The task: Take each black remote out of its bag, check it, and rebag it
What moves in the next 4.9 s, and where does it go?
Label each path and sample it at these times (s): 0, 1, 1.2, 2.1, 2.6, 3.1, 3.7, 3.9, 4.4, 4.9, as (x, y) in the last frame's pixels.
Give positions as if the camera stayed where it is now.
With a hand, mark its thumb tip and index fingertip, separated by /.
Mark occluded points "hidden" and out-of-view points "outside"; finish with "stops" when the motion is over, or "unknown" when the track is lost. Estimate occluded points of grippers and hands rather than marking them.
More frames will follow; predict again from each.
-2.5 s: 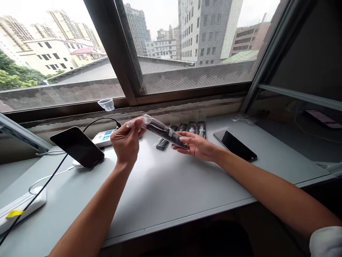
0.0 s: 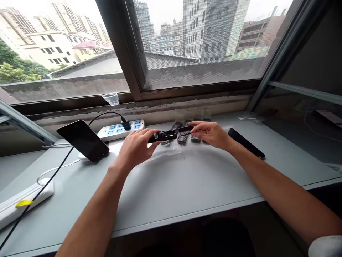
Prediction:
black remote: (161, 136) (173, 139) (178, 142) (193, 131) (190, 130) (184, 142) (171, 174) (171, 173) (178, 168) (179, 157)
clear plastic bag: (168, 150) (168, 150) (168, 150) (169, 149) (162, 170) (172, 182) (170, 172) (171, 173) (177, 169) (178, 157)
left hand: (159, 142)/(161, 133) (167, 144)/(168, 135) (174, 148)/(176, 137) (171, 157)/(171, 141) (182, 151)/(183, 137) (181, 142)/(178, 146) (177, 137)/(174, 135) (175, 142)/(172, 144) (177, 147)/(174, 147) (181, 147)/(176, 153)
right hand: (193, 135)/(191, 134) (190, 131)/(187, 134) (186, 135)/(186, 140) (190, 134)/(203, 113) (187, 135)/(202, 114) (185, 135)/(190, 121) (183, 147)/(176, 132) (186, 141)/(180, 143) (181, 149)/(186, 141) (182, 142)/(190, 137)

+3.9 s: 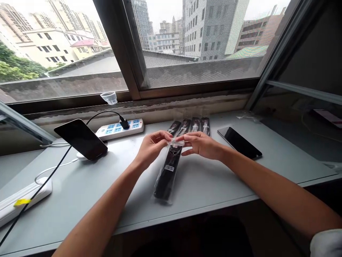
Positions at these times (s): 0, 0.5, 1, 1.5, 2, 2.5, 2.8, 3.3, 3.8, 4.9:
black remote: (168, 171) (176, 166) (177, 155) (175, 134) (163, 127) stops
black remote: (205, 126) (205, 126) (205, 126) (205, 126) (206, 126) (184, 130) (179, 124) (181, 127) (181, 133) (175, 136)
clear plastic bag: (168, 172) (175, 168) (176, 156) (176, 133) (162, 127) stops
clear plastic bag: (205, 126) (205, 126) (205, 126) (205, 126) (205, 127) (183, 131) (178, 124) (175, 126) (146, 129) (169, 156)
left hand: (173, 141)/(170, 143) (175, 146)/(172, 146) (179, 146)/(174, 152) (171, 147)/(179, 131) (164, 129)/(167, 124) (182, 137)/(181, 130) (162, 125)/(163, 113) (157, 117)/(154, 110) (165, 138)/(173, 117) (170, 144)/(170, 132)
right hand: (183, 140)/(178, 142) (179, 147)/(184, 140) (180, 141)/(188, 136) (192, 132)/(187, 125) (204, 139)/(195, 130) (189, 132)/(183, 125) (193, 124)/(192, 130) (189, 127)/(183, 129) (188, 135)/(183, 130) (186, 138)/(186, 137)

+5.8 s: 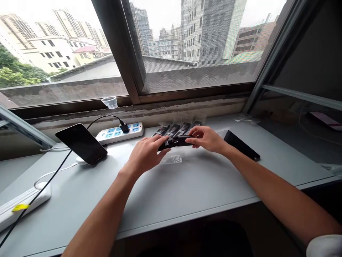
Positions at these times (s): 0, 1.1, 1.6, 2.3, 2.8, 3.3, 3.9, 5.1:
black remote: (175, 142) (168, 140) (177, 144) (182, 148) (183, 132) (191, 135) (186, 138) (173, 174)
clear plastic bag: (168, 159) (168, 159) (168, 159) (168, 159) (168, 159) (168, 154) (164, 175) (172, 176)
left hand: (168, 149)/(169, 138) (162, 146)/(164, 136) (170, 149)/(174, 139) (178, 155)/(183, 142) (175, 155)/(173, 139) (171, 165)/(173, 148) (183, 161)/(184, 143) (175, 140)/(171, 134)
right hand: (187, 140)/(189, 138) (189, 142)/(183, 134) (187, 138)/(181, 133) (185, 144)/(192, 146) (190, 136)/(189, 119) (188, 139)/(203, 114) (183, 143)/(198, 120) (182, 148)/(174, 144)

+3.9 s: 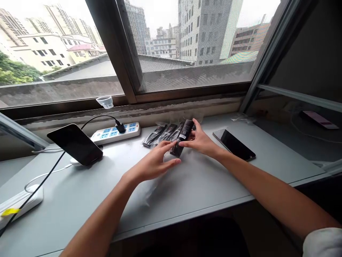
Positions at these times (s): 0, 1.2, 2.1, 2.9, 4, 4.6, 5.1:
black remote: (182, 138) (169, 174) (173, 178) (183, 169) (201, 136) (202, 125) (202, 125)
black remote: (191, 127) (191, 127) (191, 127) (191, 127) (193, 128) (167, 123) (172, 135)
clear plastic bag: (159, 175) (168, 176) (173, 178) (183, 170) (202, 136) (203, 124) (203, 124)
clear plastic bag: (191, 127) (191, 127) (191, 127) (191, 127) (193, 128) (166, 122) (150, 122)
left hand: (180, 161)/(181, 143) (172, 139)/(168, 133) (173, 141)/(171, 133) (166, 152)/(178, 146) (190, 137)/(185, 128) (149, 115)/(141, 103) (131, 110)/(129, 95)
right hand: (180, 143)/(195, 119) (178, 148)/(170, 144) (178, 147)/(171, 146) (180, 150)/(181, 142) (198, 148)/(198, 136) (187, 124)/(182, 128) (185, 134)/(179, 133)

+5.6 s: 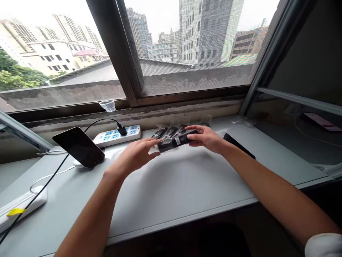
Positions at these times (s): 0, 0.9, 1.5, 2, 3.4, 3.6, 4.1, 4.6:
black remote: (177, 140) (176, 147) (174, 147) (162, 143) (173, 145) (173, 145) (174, 145) (178, 150)
clear plastic bag: (139, 148) (159, 163) stops
left hand: (159, 153)/(164, 142) (170, 155)/(174, 143) (167, 153)/(169, 143) (157, 148)/(159, 139) (163, 150)/(167, 141) (165, 150)/(169, 142) (167, 151)/(171, 142) (173, 154)/(181, 145)
right hand: (188, 136)/(186, 130) (180, 145)/(180, 143) (182, 146)/(184, 143) (186, 144)/(185, 140) (185, 137)/(180, 141) (184, 138)/(179, 141) (185, 136)/(179, 140) (181, 145)/(183, 147)

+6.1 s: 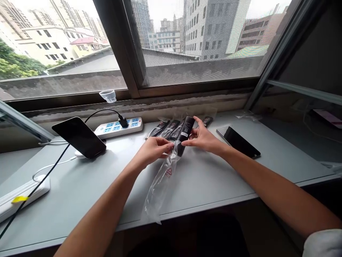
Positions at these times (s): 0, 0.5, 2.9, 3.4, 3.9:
black remote: (184, 136) (176, 186) (200, 123) (195, 127) (195, 123)
black remote: (177, 131) (177, 131) hidden (177, 129) (165, 123)
clear plastic bag: (162, 182) (175, 183) (201, 123) (195, 127) (195, 122)
left hand: (178, 144)/(174, 149) (179, 141)/(175, 146) (191, 123)/(192, 120) (175, 135)/(169, 128) (148, 112)/(145, 106)
right hand: (182, 143)/(194, 117) (183, 140)/(183, 147) (197, 125)/(195, 124) (193, 127)/(193, 128) (187, 127)/(181, 133)

